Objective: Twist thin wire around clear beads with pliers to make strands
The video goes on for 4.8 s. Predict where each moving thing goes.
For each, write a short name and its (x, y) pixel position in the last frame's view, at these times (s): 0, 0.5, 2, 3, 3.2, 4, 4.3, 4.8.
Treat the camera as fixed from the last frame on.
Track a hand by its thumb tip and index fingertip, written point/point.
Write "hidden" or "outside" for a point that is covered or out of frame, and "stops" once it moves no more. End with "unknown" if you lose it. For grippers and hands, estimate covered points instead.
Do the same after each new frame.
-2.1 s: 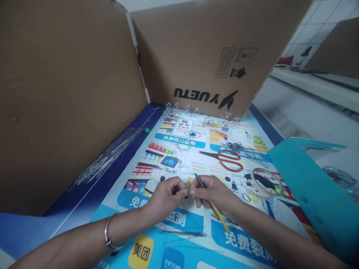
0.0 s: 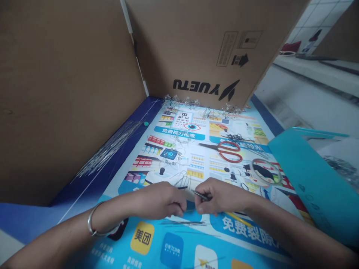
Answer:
yellow-handled pliers: (212, 200) (219, 195) (208, 185) (211, 191) (210, 190) (209, 187) stops
thin wire piece: (191, 203) (194, 203) (190, 183) (185, 180) (185, 180) (186, 180) (186, 180) (184, 176)
left hand: (179, 211)/(182, 220) (182, 229)/(177, 224) (175, 185)/(179, 190) (186, 179)/(181, 181) (186, 179)/(181, 181) (187, 178)/(181, 180) (187, 179)/(182, 181) (180, 178)/(179, 180)
right hand: (200, 213)/(201, 213) (215, 216)/(211, 209) (198, 190)/(203, 194) (190, 180)/(191, 181) (190, 180)/(191, 180) (189, 176)/(194, 178) (188, 179)/(191, 180) (192, 174)/(194, 178)

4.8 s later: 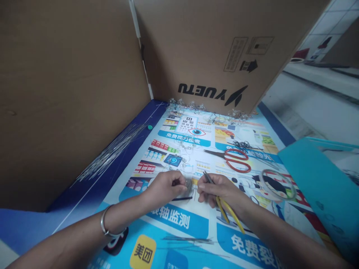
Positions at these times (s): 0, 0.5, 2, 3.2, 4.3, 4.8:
yellow-handled pliers: (219, 200) (221, 198) (224, 223) (223, 219) (220, 211) (219, 210)
thin wire piece: hidden hidden (196, 217) (195, 208) (193, 196) (194, 195)
left hand: (186, 187)/(184, 189) (187, 237)/(183, 226) (185, 217)/(189, 225) (181, 208)/(182, 215) (193, 192)/(190, 195) (194, 192)/(191, 195)
right hand: (199, 185)/(201, 188) (201, 182)/(204, 186) (205, 233)/(205, 230) (207, 219)/(215, 219) (197, 196)/(199, 196) (197, 195)/(198, 196)

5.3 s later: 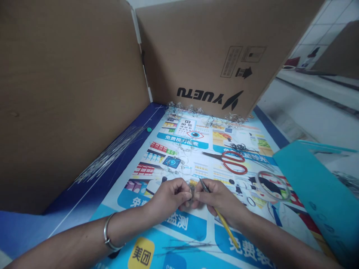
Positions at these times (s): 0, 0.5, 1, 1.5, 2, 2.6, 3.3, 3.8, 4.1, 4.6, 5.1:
yellow-handled pliers: (215, 209) (216, 208) (224, 194) (219, 193) (224, 193) (222, 197) (219, 201) (223, 206) (223, 210) (223, 212) (224, 197)
thin wire piece: (192, 195) (193, 195) (189, 186) hidden hidden hidden hidden hidden hidden hidden hidden
left hand: (193, 194)/(189, 198) (192, 196)/(188, 199) (181, 186)/(182, 185) (190, 208)/(190, 207) (202, 258)/(193, 251) (199, 256)/(195, 257) (173, 187)/(172, 190) (173, 188)/(173, 189) (169, 190)/(172, 193) (170, 193)/(176, 194) (179, 182)/(180, 184)
right hand: (195, 195)/(197, 196) (194, 194)/(197, 195) (210, 170)/(210, 177) (213, 178)/(209, 191) (227, 179)/(211, 185) (221, 189)/(219, 184) (220, 197)/(212, 183) (222, 206)/(212, 187) (220, 210)/(210, 194) (221, 217)/(211, 207) (211, 195)/(211, 201)

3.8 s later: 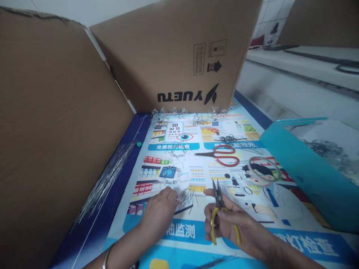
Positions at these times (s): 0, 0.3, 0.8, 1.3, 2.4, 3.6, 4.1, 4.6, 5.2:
yellow-handled pliers: (221, 209) (221, 213) (222, 216) (220, 201) (200, 178) (205, 178) (203, 181) stops
bent thin wire loop: hidden hidden (183, 200) (182, 198) (190, 185) (180, 177) (182, 179) stops
left hand: (175, 200)/(175, 200) (171, 203)/(174, 205) (172, 206)/(178, 204) (176, 196)/(177, 198) (186, 179)/(193, 181) (181, 167)/(178, 173) (182, 170)/(179, 176) stops
right hand: (219, 209)/(208, 192) (219, 214)/(207, 200) (220, 222)/(210, 213) (207, 203)/(209, 206) (190, 183)/(194, 186) (205, 175)/(200, 168) (206, 176)/(198, 171) stops

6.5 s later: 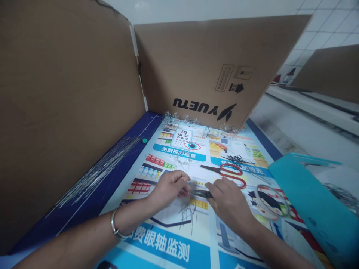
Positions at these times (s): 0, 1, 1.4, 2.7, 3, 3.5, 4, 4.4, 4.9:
yellow-handled pliers: (209, 194) (200, 202) (201, 202) (207, 201) (209, 194) (206, 193) (211, 192) stops
bent thin wire loop: (190, 185) (187, 195) (188, 194) (191, 184) (191, 186) (191, 186) hidden hidden hidden
left hand: (189, 179)/(191, 183) (192, 185)/(191, 191) (189, 183)/(190, 191) (188, 180)/(190, 185) (190, 183)/(193, 184) (190, 182)/(193, 182) (176, 212)/(188, 214) (172, 214)/(180, 219) (168, 216)/(173, 221)
right hand: (210, 191)/(207, 188) (204, 195)/(198, 190) (205, 196)/(202, 194) (206, 200)/(205, 201) (201, 194)/(205, 198) (199, 195)/(203, 197) (201, 189)/(205, 195) stops

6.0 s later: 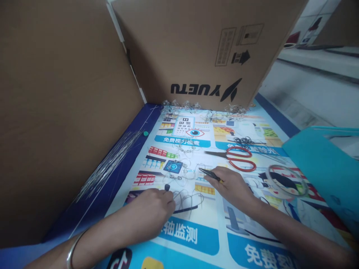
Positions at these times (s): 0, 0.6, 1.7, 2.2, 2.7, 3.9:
yellow-handled pliers: (215, 176) (215, 176) (213, 171) (207, 168) (207, 170) (209, 171)
bent thin wire loop: (176, 200) (175, 200) (167, 163) (174, 158) (175, 160) (169, 164)
left hand: (165, 210)/(172, 212) (162, 213)/(171, 215) (163, 164)/(164, 169) (171, 163)/(170, 164) (172, 164)/(170, 165) (162, 169)/(163, 171)
right hand: (206, 176)/(213, 182) (206, 176)/(213, 182) (204, 169)/(213, 176) (200, 167)/(207, 172) (201, 170)/(208, 173) (203, 172)/(209, 174)

